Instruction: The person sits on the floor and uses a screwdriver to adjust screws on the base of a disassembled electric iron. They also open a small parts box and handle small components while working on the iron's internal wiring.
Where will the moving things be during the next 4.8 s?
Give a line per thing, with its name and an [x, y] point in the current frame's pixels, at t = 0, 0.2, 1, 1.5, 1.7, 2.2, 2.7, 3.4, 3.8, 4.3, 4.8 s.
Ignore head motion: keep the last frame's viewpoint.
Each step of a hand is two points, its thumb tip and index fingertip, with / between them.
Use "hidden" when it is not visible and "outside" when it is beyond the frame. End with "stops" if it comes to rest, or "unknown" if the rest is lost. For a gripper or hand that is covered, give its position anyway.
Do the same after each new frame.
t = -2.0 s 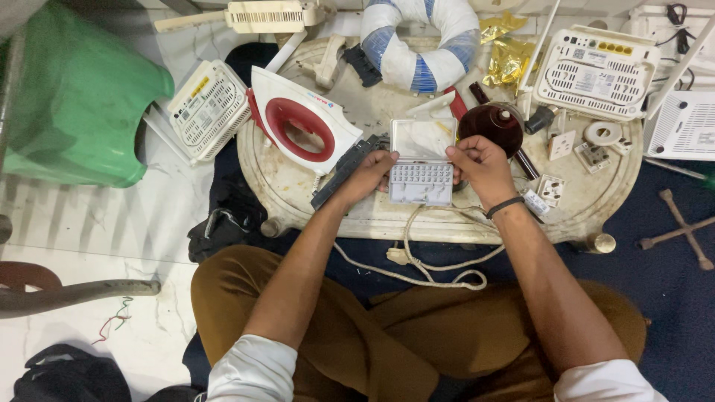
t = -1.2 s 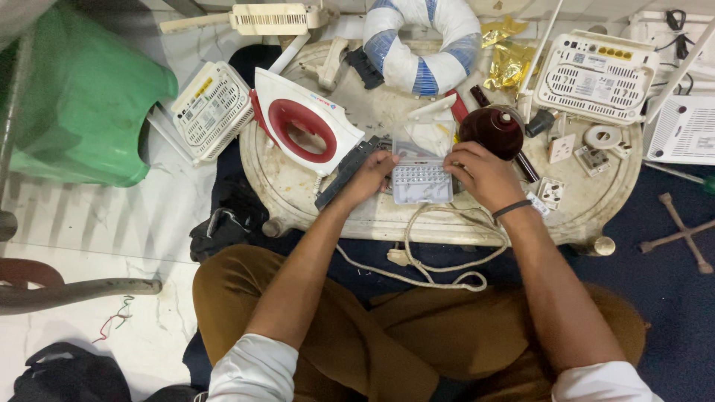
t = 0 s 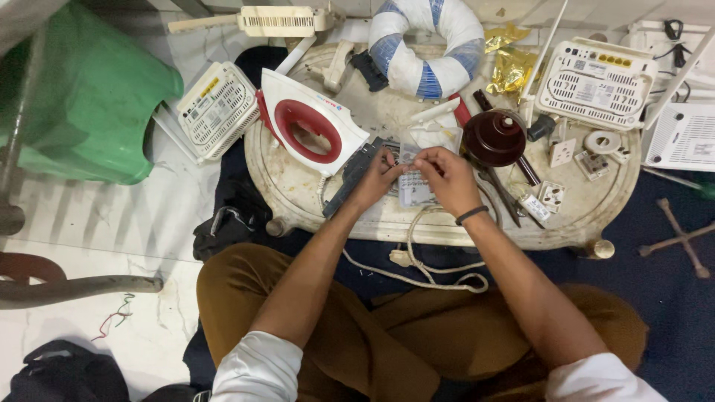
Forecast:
clear plastic screwdriver bit case: [418, 183] [418, 183] [418, 183] [418, 183] [418, 183] [418, 183] [429, 180] [434, 177] [435, 175] [430, 159] [446, 129]
green-handled screwdriver: [395, 166] [391, 168] [392, 171] [393, 172] [393, 172] [393, 172] [392, 171] [388, 169] [362, 209] stops
left hand: [404, 168]/[392, 165] [408, 168]/[395, 162] [410, 175]/[392, 170] [412, 177]/[391, 172] [412, 178]/[392, 173] [412, 179]/[391, 174] [408, 176]/[390, 171] [405, 173]/[400, 167] [402, 169]/[400, 162] [400, 149]/[403, 162] [401, 163]/[402, 160]
right hand: [419, 164]/[418, 162] [413, 156]/[410, 156] [410, 158]/[409, 156] [411, 163]/[409, 161] [409, 164]/[409, 158] [411, 164]/[409, 156] [443, 153]/[446, 127] [453, 164]/[458, 144] [448, 198]/[443, 149] [450, 168]/[443, 143] [463, 139]/[457, 119]

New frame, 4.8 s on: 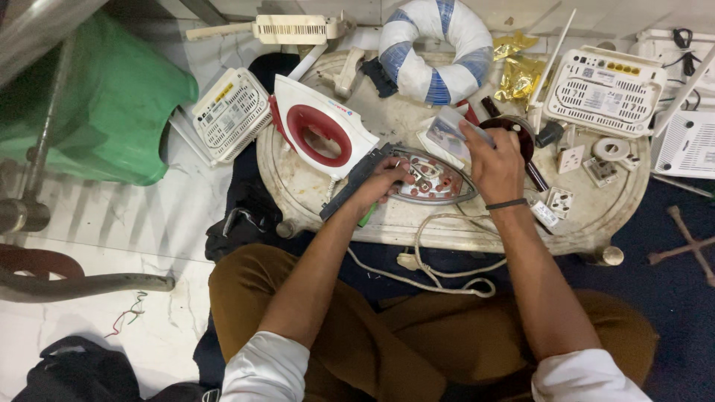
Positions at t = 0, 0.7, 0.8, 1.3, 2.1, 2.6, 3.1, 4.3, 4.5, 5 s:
clear plastic screwdriver bit case: [452, 134] [435, 128] stops
green-handled screwdriver: [368, 212] [391, 205] [401, 204] [454, 148] [448, 150] [443, 149] [440, 148] hidden hidden hidden
iron soleplate base with grey rear cover: [428, 179] [428, 179] [428, 179] [420, 174] [418, 180] [416, 181] [413, 181] [403, 183] stops
left hand: [407, 167]/[408, 164] [394, 164]/[407, 167] [395, 162]/[408, 163] [404, 172]/[391, 151] [405, 190]/[396, 174] [398, 193]/[393, 174] stops
right hand: [469, 144]/[463, 123] [429, 169]/[423, 154] [424, 199]/[410, 168] [447, 156]/[444, 150] [434, 156]/[438, 154] [431, 155]/[438, 153] [427, 157]/[437, 156] [398, 142]/[399, 138] [402, 131]/[398, 139] [415, 126]/[412, 146]

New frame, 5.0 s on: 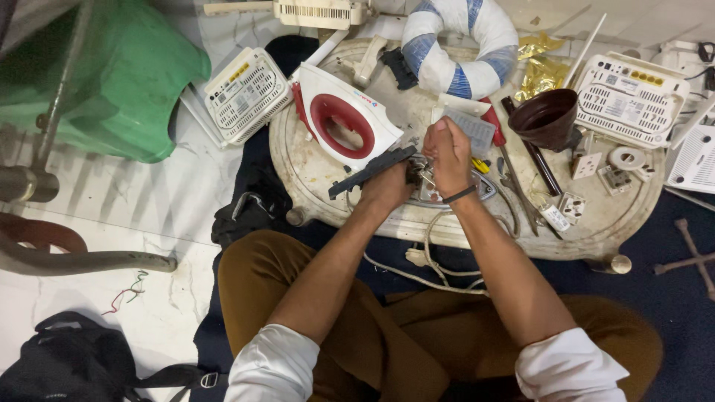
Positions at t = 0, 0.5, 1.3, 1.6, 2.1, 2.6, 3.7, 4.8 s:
right hand: [440, 122]/[434, 144] [443, 127]/[446, 151] [474, 122]/[461, 138] [466, 132]/[461, 127] [449, 138]/[453, 134] [442, 141]/[445, 138] [439, 144]/[440, 141] [430, 153]/[432, 148]

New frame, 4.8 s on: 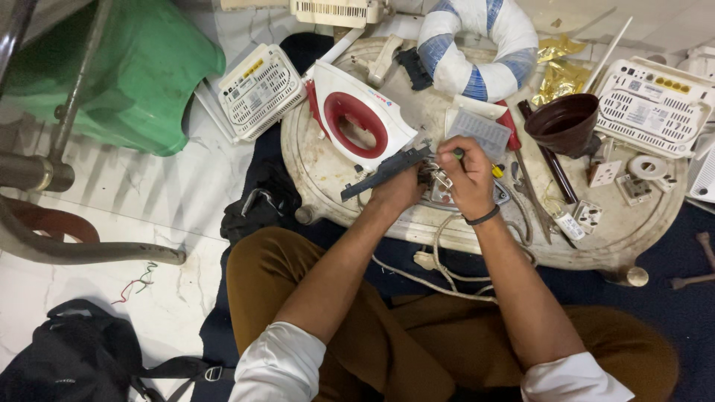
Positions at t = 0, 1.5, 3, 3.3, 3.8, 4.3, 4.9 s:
right hand: [442, 155]/[444, 150] [481, 126]/[473, 153] [440, 139]/[450, 165] [447, 127]/[445, 151] [452, 124]/[450, 151] [435, 143]/[434, 161] [459, 134]/[465, 162]

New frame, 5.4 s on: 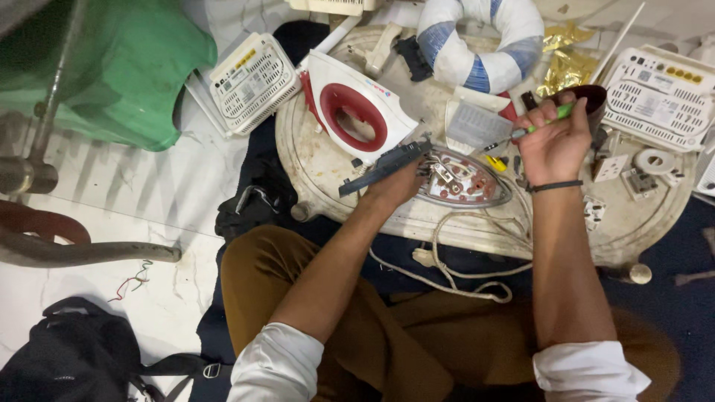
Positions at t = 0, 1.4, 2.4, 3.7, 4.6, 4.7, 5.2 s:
green-handled screwdriver: [536, 123] [521, 157] [478, 131] [476, 155] stops
yellow screwdriver: [495, 163] [495, 163] hidden [501, 143] [475, 131] [469, 132] [461, 135]
right hand: [588, 96]/[567, 105] [578, 118]/[567, 138] [502, 122]/[495, 125] [504, 156]/[511, 141] [479, 124]/[482, 114] [472, 125]/[476, 117] [464, 130]/[467, 121]

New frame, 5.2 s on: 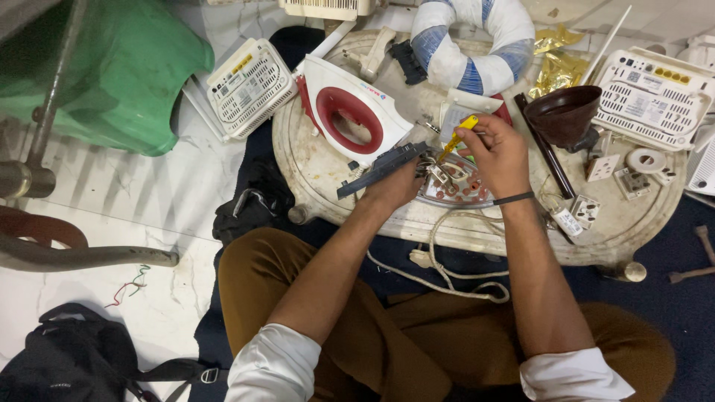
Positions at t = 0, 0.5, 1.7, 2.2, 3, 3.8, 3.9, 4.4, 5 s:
yellow screwdriver: [457, 137] [450, 139] hidden hidden [448, 162] hidden hidden hidden hidden
iron soleplate base with grey rear cover: [446, 181] [445, 181] [434, 182] [435, 183] [439, 181] [427, 184] stops
right hand: [461, 132]/[463, 123] [448, 140]/[454, 130] [459, 126]/[447, 150] [449, 125]/[451, 156] [439, 143]/[440, 144] [436, 137]/[434, 165] [437, 134]/[435, 163] [460, 126]/[451, 153] [457, 132]/[445, 160]

